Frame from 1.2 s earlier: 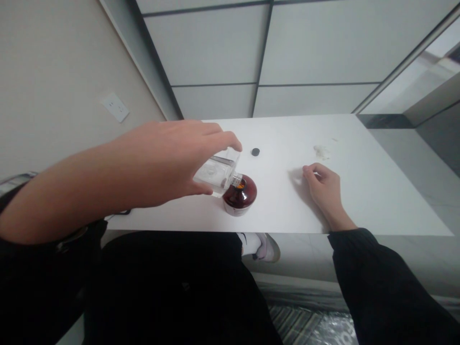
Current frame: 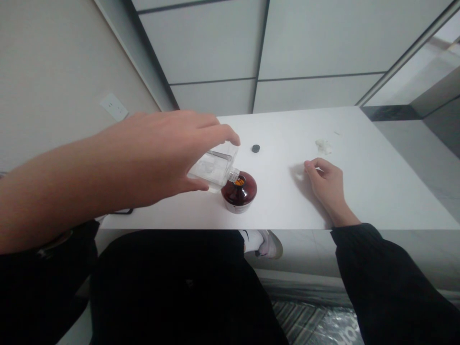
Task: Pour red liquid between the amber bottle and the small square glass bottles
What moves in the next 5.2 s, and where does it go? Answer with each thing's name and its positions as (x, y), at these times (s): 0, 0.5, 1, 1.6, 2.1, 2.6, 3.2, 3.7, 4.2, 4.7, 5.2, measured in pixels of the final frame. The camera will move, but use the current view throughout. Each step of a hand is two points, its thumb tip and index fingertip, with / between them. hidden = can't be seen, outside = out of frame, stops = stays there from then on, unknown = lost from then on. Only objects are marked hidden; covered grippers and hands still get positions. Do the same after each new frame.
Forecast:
small square clear glass bottle: (215, 166) (216, 165) (217, 165) (219, 165) (220, 165) (224, 167) (229, 171) (233, 174) (241, 185) (239, 181) (237, 177)
left hand: (219, 176)/(230, 144) (219, 178)/(231, 145) (226, 180)/(233, 146) (232, 180)/(235, 149) (233, 184)/(235, 151) (220, 179)/(234, 148) (236, 184)/(237, 157) (236, 183)/(240, 163) (259, 188)/(252, 178) (243, 180)/(250, 186) (220, 177)/(241, 167)

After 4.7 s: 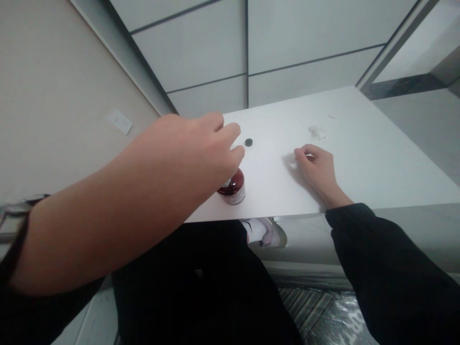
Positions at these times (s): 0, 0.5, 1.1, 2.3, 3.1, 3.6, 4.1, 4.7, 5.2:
small square clear glass bottle: (220, 173) (220, 170) (201, 165) (211, 162) (222, 161) (228, 160) (225, 157) (198, 157) (176, 163)
left hand: (219, 171)/(230, 177) (204, 171)/(224, 161) (193, 180)/(216, 150) (210, 170)/(222, 161) (213, 173)/(223, 166) (216, 168)/(219, 165) (221, 162)/(219, 148) (202, 171)/(214, 150) (168, 173)/(156, 132)

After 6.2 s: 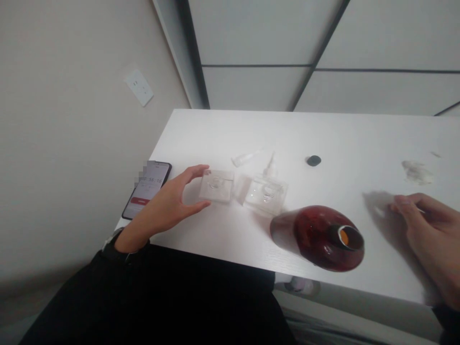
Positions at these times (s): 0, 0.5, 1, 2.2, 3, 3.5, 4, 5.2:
small square clear glass bottle: (264, 196) (264, 196) (264, 196) (277, 189) (280, 193) (281, 193) (296, 207) (299, 203)
left hand: (211, 201)/(210, 171) (235, 214)/(230, 150) (249, 207)/(269, 180) (279, 206)/(273, 186) (271, 215)/(244, 200) (271, 220)/(278, 177) (269, 234)/(302, 117) (277, 241)/(287, 126)
right hand: (390, 199)/(390, 210) (392, 197)/(393, 211) (395, 198)/(392, 210) (397, 201)/(392, 209) (396, 202)/(389, 209) (401, 200)/(395, 209) stops

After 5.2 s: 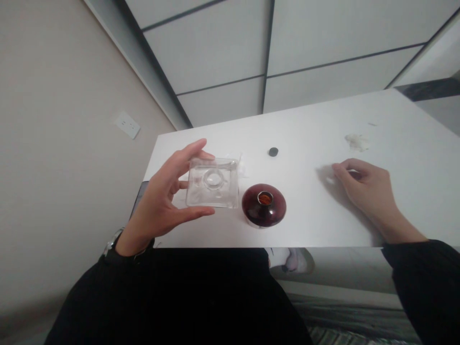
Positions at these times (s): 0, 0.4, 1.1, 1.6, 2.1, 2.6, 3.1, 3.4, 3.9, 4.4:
small square clear glass bottle: (213, 183) (218, 189) (223, 190) (226, 191) (228, 192) (230, 191) stops
left hand: (215, 211)/(202, 141) (218, 222)/(210, 149) (230, 219)/(232, 162) (239, 221)/(248, 162) (244, 215)/(250, 161) (241, 213)/(254, 163) (242, 212)/(259, 163) (245, 213)/(259, 165) (245, 213)/(257, 165) (248, 216)/(259, 168)

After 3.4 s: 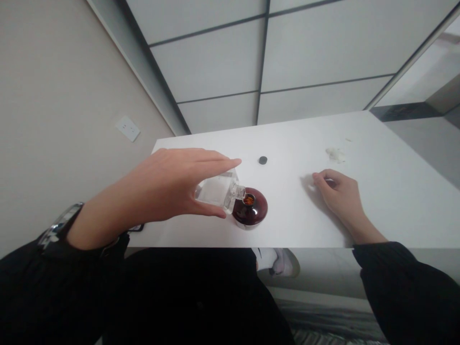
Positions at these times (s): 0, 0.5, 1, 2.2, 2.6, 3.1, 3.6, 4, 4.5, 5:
small square clear glass bottle: (218, 190) (218, 190) (220, 191) (222, 192) (222, 192) (222, 192) (224, 189) (226, 190) stops
left hand: (229, 210)/(243, 170) (229, 210)/(242, 170) (231, 212)/(243, 172) (233, 210)/(246, 174) (225, 201)/(243, 168) (231, 206)/(245, 173) (225, 201)/(234, 167) (226, 205)/(236, 168) (222, 197)/(236, 169) (233, 203)/(242, 171)

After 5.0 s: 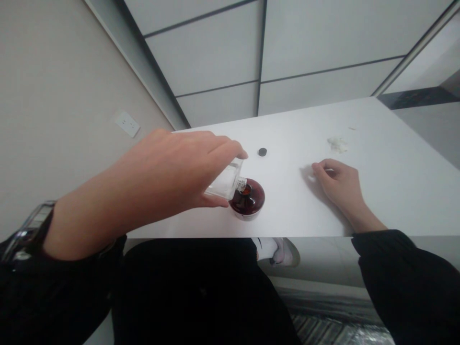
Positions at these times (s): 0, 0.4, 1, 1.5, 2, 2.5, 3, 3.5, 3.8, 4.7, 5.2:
small square clear glass bottle: (225, 179) (225, 179) (227, 178) (231, 180) (234, 184) (238, 191) (244, 195) hidden hidden (228, 182) (222, 176)
left hand: (229, 193)/(239, 162) (221, 183)/(236, 158) (225, 191)/(236, 164) (235, 191)/(244, 166) (241, 186)/(243, 174) (244, 180)/(238, 179) (251, 182)/(244, 181) (259, 190)/(249, 187) (257, 186)/(246, 196) (225, 190)/(247, 167) (211, 188)/(248, 164)

